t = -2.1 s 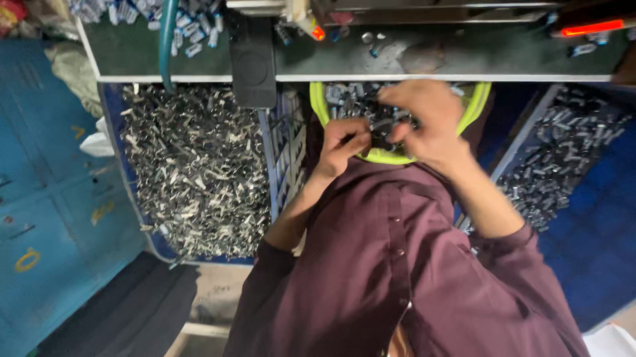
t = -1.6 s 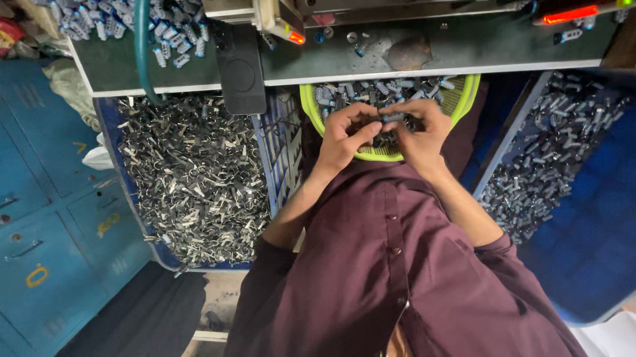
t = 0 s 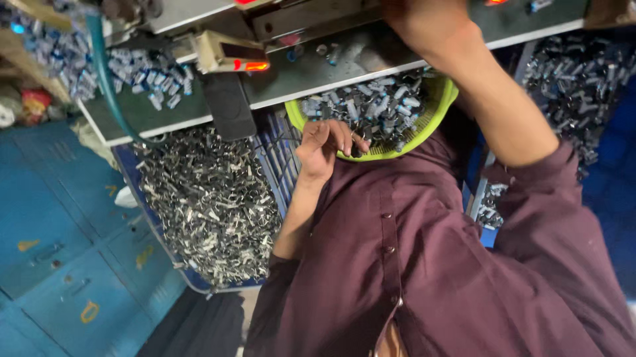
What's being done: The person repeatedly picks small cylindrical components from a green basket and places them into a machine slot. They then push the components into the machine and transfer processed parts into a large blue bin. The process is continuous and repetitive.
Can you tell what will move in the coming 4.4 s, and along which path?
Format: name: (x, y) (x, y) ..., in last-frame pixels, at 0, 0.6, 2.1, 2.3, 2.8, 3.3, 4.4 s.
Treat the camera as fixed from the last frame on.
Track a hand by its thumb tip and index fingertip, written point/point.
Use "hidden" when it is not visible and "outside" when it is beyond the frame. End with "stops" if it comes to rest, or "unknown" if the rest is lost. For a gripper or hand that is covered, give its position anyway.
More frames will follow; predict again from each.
bunch of black and silver strips: hidden hidden hidden hidden hidden (358, 152) (343, 142)
left hand: (321, 125)/(340, 148) (363, 133)/(360, 117) (341, 129)/(349, 148) (354, 128)/(358, 142) (370, 132)/(363, 122) (365, 136)/(365, 137) (360, 138)/(360, 141)
right hand: (405, 17)/(403, 13) (390, 119)/(390, 110) (417, 21)/(413, 18) (375, 117)/(369, 101) (377, 128)/(378, 116) (369, 121)/(376, 115) (366, 34)/(348, 16)

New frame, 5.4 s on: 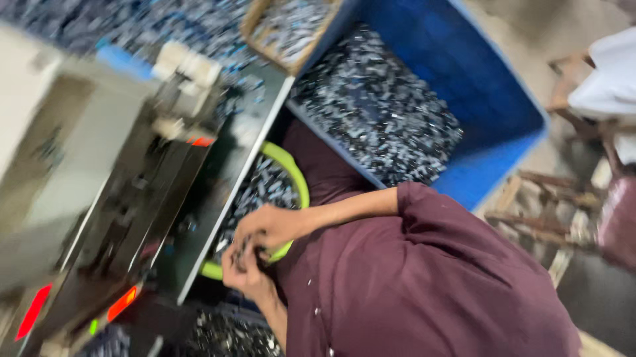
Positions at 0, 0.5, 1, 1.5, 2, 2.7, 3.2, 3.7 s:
small grey-blue cylindrical component: hidden hidden hidden hidden (239, 234) (236, 201) hidden hidden
bunch of black and silver strips: (245, 260) (244, 257) (240, 257) (236, 257) (233, 257) outside hidden hidden
left hand: (249, 245)/(241, 241) (245, 241)/(242, 241) (226, 258)/(246, 262) (215, 270)/(236, 264) (238, 244)/(232, 241) outside (253, 259)/(244, 256) (251, 229)/(242, 226)
right hand: (254, 242)/(240, 241) (250, 232)/(248, 220) (149, 199)/(135, 202) (217, 237)/(206, 234) (242, 227)/(232, 229) (231, 200)/(239, 184) unknown

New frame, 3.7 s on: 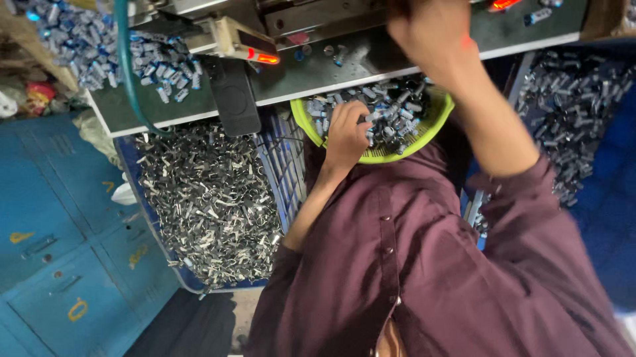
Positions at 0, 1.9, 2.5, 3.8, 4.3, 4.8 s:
left hand: (368, 123)/(368, 113) (332, 130)/(353, 138) (363, 128)/(358, 120) (299, 120)/(336, 133) (360, 105)/(357, 103) (370, 103)/(363, 103)
right hand: (406, 20)/(401, 15) outside (381, 126)/(376, 118) unknown

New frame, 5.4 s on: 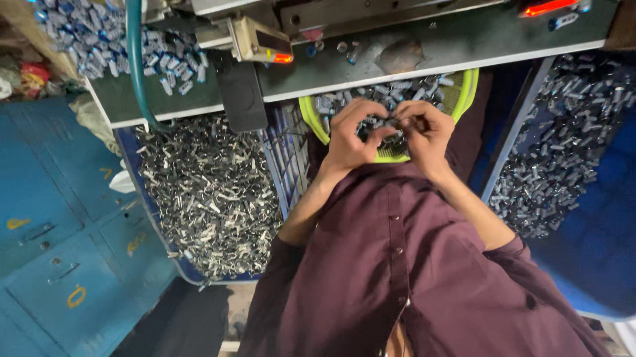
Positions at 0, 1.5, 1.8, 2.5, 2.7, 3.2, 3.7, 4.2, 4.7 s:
small grey-blue cylindrical component: hidden hidden hidden (394, 123) (423, 99) hidden hidden hidden hidden
small grey-blue cylindrical component: hidden hidden hidden hidden hidden hidden (395, 130) (385, 115) (388, 121)
left hand: (391, 124)/(380, 114) (401, 116)/(400, 109) (403, 116)/(400, 111) (384, 129)/(381, 123) (385, 130)/(379, 125) (371, 127)/(378, 126) (384, 129)/(383, 138) (380, 125)/(376, 112) (373, 141)/(375, 132)

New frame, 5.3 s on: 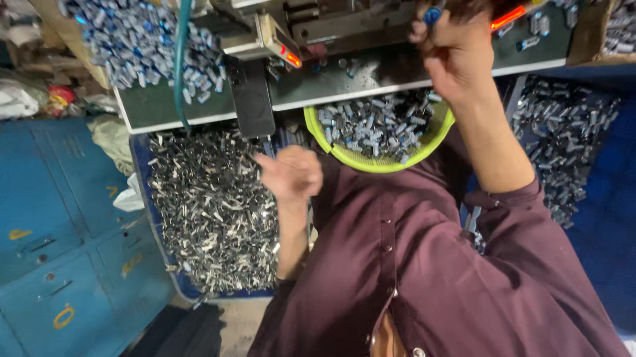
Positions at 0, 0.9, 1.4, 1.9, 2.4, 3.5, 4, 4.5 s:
small grey-blue cylindrical component: hidden hidden hidden hidden hidden (386, 103) (374, 118) (389, 100)
left hand: (256, 155)/(302, 164) (371, 114)/(371, 102) (376, 112)/(375, 107) (385, 112)/(382, 101) (375, 118)/(373, 116) (370, 118)/(369, 130) (375, 123)/(369, 111) (361, 123)/(358, 116)
right hand: (425, 29)/outside (385, 114)/(392, 101) (388, 111)/(392, 99) (393, 111)/(400, 99) (396, 105)/(409, 92) (416, 24)/outside (391, 122)/(383, 112) (390, 104)/(406, 84)

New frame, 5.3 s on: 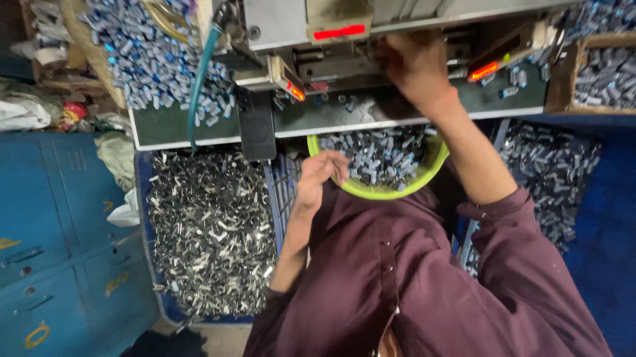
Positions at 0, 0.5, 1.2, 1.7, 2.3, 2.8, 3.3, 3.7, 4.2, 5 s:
small grey-blue cylindrical component: hidden hidden hidden (400, 147) (404, 138) (408, 135) hidden hidden hidden hidden
left hand: (329, 166)/(344, 164) (356, 161)/(355, 158) (379, 167)/(377, 161) (391, 149)/(391, 137) (382, 161)/(393, 151) (368, 161)/(373, 176) (356, 169)/(363, 176) (348, 174)/(356, 174) (370, 178)/(366, 171) (355, 176)/(354, 183)
right hand: (389, 49)/(382, 42) (387, 156)/(387, 151) (382, 123)/(393, 120) (412, 151)/(407, 141) (404, 145)/(414, 137) (404, 140)/(419, 128) (400, 45)/(396, 41) (396, 128)/(395, 110) (382, 171)/(383, 160) (414, 79)/(419, 68)

